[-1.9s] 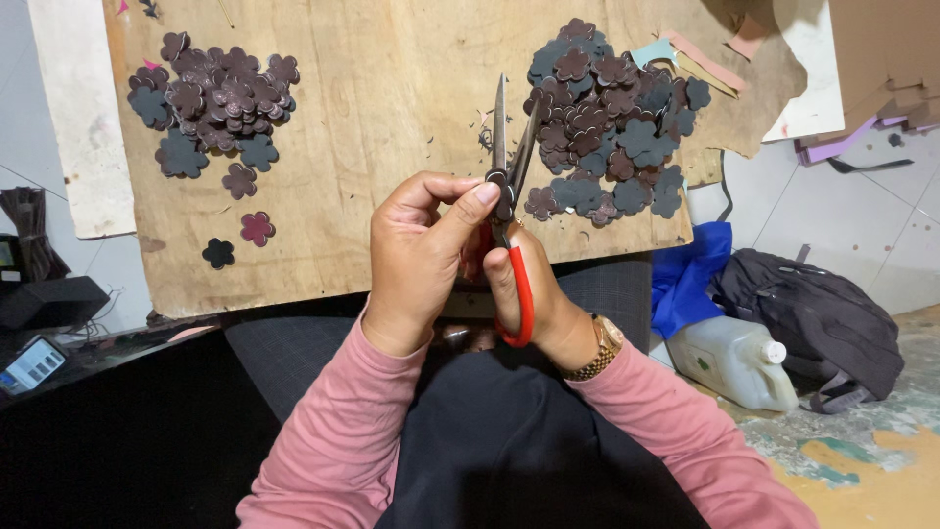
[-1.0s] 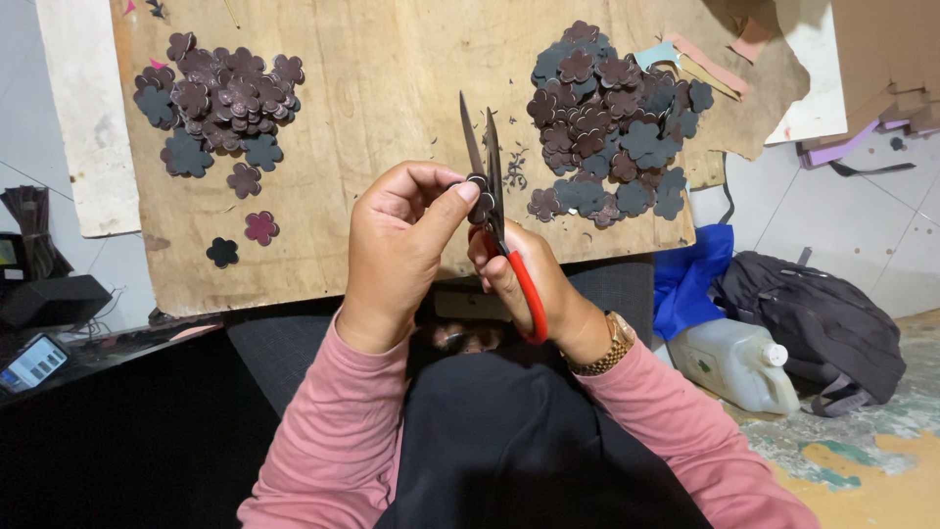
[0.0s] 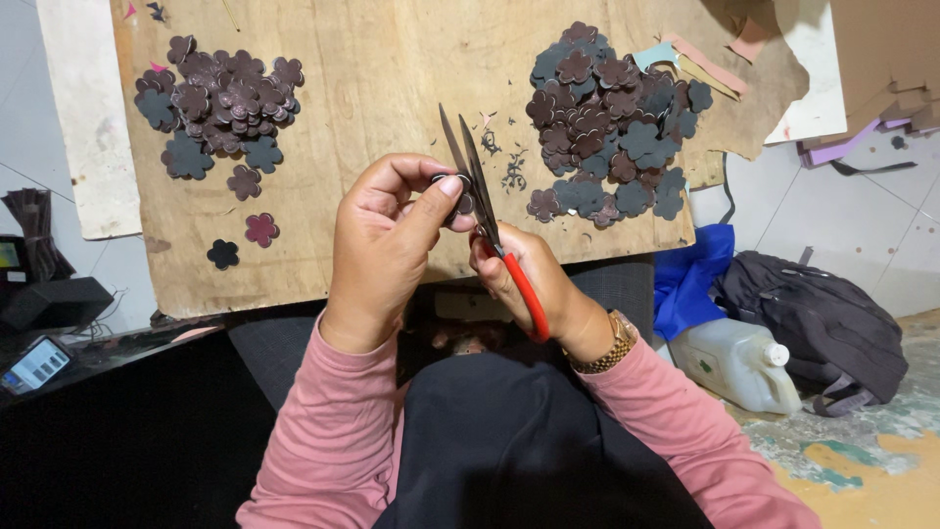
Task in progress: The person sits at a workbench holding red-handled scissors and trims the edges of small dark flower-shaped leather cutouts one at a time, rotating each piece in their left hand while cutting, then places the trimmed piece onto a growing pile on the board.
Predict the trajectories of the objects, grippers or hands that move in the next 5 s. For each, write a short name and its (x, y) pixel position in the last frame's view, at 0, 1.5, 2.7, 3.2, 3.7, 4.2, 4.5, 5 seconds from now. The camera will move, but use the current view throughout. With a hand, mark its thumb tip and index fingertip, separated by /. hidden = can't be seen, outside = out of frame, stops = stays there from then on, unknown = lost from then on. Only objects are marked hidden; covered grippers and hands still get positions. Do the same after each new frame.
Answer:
red-handled scissors: (488, 223) (479, 229) (485, 225) (485, 224) (484, 227) (480, 229) (487, 218) (551, 149)
dark brown leather flower cutout: (454, 191) (427, 178) (443, 182) (442, 182) (440, 182) (437, 183) (429, 175) (453, 188)
left hand: (449, 185)/(450, 174) (428, 177)/(409, 139) (449, 186)/(415, 131) (451, 188)/(413, 128) (444, 192)/(401, 126) (435, 190)/(395, 128) (417, 182)/(386, 127) (393, 174)/(401, 157)
right hand: (488, 266)/(467, 252) (479, 273)/(477, 271) (488, 278)/(478, 261) (491, 277)/(479, 264) (487, 275)/(486, 269) (481, 280)/(482, 268) (491, 272)/(474, 258) (471, 194)/(485, 173)

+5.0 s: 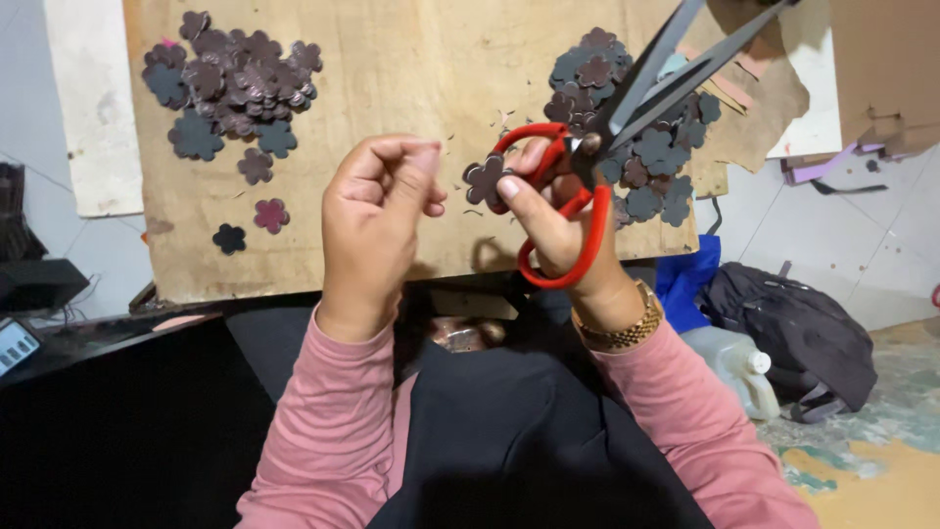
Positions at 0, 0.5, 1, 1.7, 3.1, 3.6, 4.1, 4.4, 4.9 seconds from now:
red-handled scissors: (590, 147) (562, 144) (491, 197) (499, 227) (511, 233) (515, 228) (517, 220) (519, 220) (524, 214)
dark brown leather flower cutout: (489, 181) (408, 175) (422, 171) (466, 179) (462, 189) (461, 179) (487, 191) (496, 195) (508, 197)
left hand: (434, 163)/(440, 146) (398, 176)/(417, 164) (421, 176)/(419, 153) (469, 191)/(440, 146) (462, 201)/(444, 159) (461, 188)/(449, 158) (482, 189)/(464, 182) (490, 194)/(474, 187) (503, 198)/(484, 197)
right hand: (507, 188)/(523, 168) (475, 184)/(493, 166) (451, 247)/(459, 203) (500, 280)/(474, 238) (525, 286)/(496, 259) (523, 275)/(490, 246) (524, 266)/(489, 251) (524, 265)/(492, 249) (522, 263)/(488, 227)

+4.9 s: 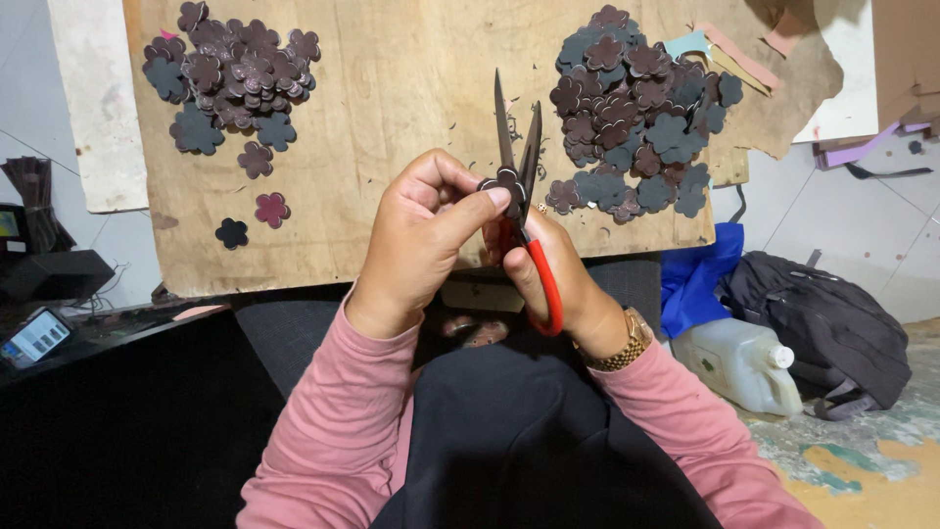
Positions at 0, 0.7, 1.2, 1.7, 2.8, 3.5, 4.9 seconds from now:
red-handled scissors: (519, 210) (524, 205) (511, 224) (510, 222) (509, 220) (507, 222) (507, 228)
dark brown leather flower cutout: (502, 193) (482, 185) (495, 199) (491, 204) (476, 202) (458, 191) (449, 179)
left hand: (496, 194)/(477, 193) (477, 186)/(478, 172) (485, 193)/(486, 184) (481, 195)/(482, 191) (477, 192)/(476, 178) (468, 191)/(449, 150) (455, 185)/(423, 130)
right hand: (513, 263)/(484, 223) (526, 245)/(496, 233) (514, 279)/(483, 240) (510, 271)/(492, 245) (510, 265)/(496, 246) (511, 268)/(510, 263) (503, 272)/(516, 270)

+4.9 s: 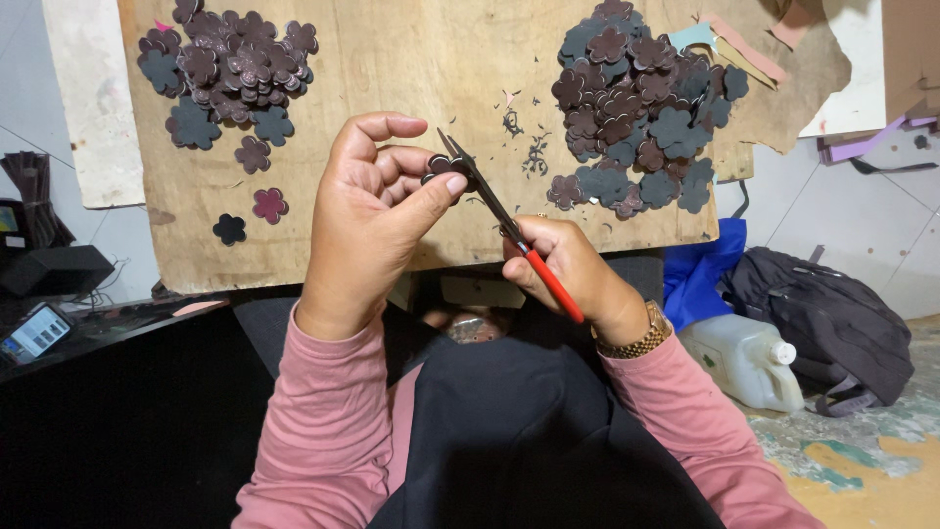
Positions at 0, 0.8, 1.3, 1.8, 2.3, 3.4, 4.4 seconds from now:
red-handled scissors: (508, 225) (572, 166) (580, 153) (582, 154) (579, 154) (638, 174) (768, 170)
dark brown leather flower cutout: (449, 175) (431, 131) (447, 117) (414, 107) hidden hidden hidden
left hand: (455, 180)/(422, 124) (421, 151)/(415, 91) (407, 133)/(423, 67) (407, 108)/(397, 91) (333, 123)/(223, 79) (568, 144)/(520, 72) (660, 91)/(660, 99)
right hand: (504, 270)/(517, 267) (599, 177)/(542, 203) (607, 168)/(548, 194) (593, 171)/(549, 196) (582, 172)/(548, 194) (617, 174)/(588, 182) (761, 153)/(717, 156)

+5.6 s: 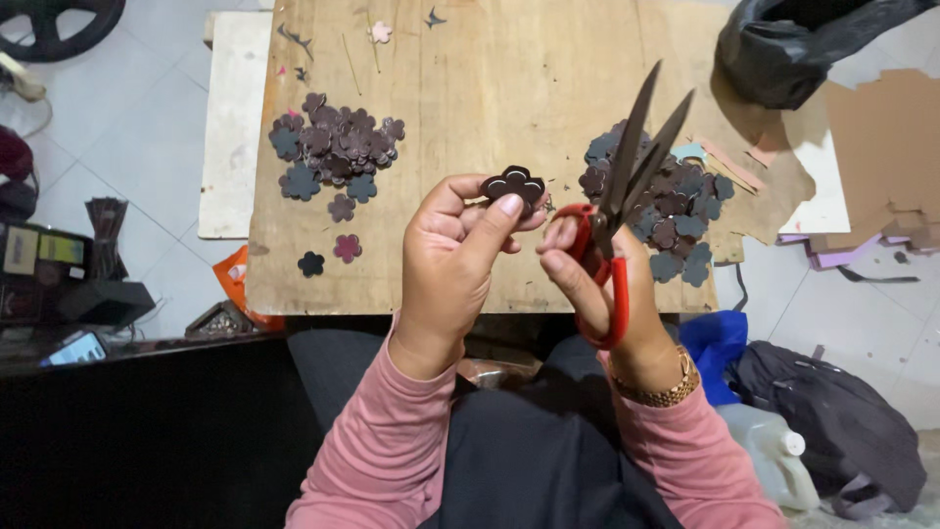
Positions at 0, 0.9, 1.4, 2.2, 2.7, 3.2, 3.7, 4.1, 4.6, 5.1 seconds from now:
red-handled scissors: (604, 220) (553, 265) (544, 266) (545, 266) (551, 262) (551, 259) (542, 269) stops
dark brown leather flower cutout: (513, 190) (536, 211) (528, 215) (529, 215) (535, 207) (537, 206) (520, 217) (524, 219) stops
left hand: (510, 203)/(513, 189) (531, 221)/(527, 210) (521, 227)/(517, 215) (518, 229)/(503, 206) (528, 223)/(532, 233) (527, 225)/(531, 233) (507, 233)/(507, 239) (509, 235)/(507, 240) (511, 234)/(509, 239) (516, 237)/(515, 240)
right hand: (548, 258)/(561, 241) (536, 314)/(519, 255) (530, 311)/(522, 281) (549, 299)/(529, 291) (561, 299)/(523, 292) (560, 297)/(525, 290) (557, 311)/(517, 295) (556, 310)/(525, 301) (559, 308)/(538, 308) (556, 307)/(523, 291)

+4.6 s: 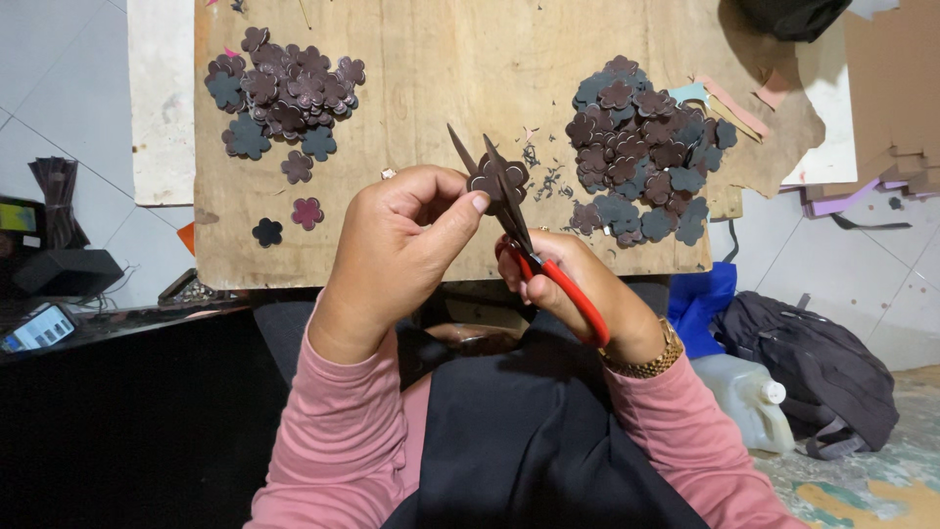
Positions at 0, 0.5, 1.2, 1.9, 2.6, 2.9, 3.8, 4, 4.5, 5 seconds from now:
red-handled scissors: (520, 240) (519, 239) (636, 192) (646, 199) (659, 186) (572, 191) (527, 232) (510, 234) (546, 209) (511, 235)
dark brown leather flower cutout: (498, 182) (503, 185) (529, 183) (536, 182) (512, 170) (498, 166) (524, 215) (513, 208) (473, 171) (476, 174)
left hand: (480, 201)/(479, 207) (486, 204)/(486, 207) (511, 204)/(512, 203) (527, 193)/(528, 187) (501, 183)/(504, 174) (487, 185)/(490, 163) (512, 220)/(512, 209) (507, 214)/(510, 205) (467, 177)/(464, 166) (469, 183)/(460, 172)
right hand: (535, 291)/(515, 284) (533, 290)/(498, 265) (553, 221)/(560, 200) (559, 219)/(581, 200) (563, 213)/(586, 197) (522, 221)/(544, 196) (505, 309)/(489, 260) (503, 313)/(482, 272) (551, 253)/(510, 215) (524, 288)/(483, 233)

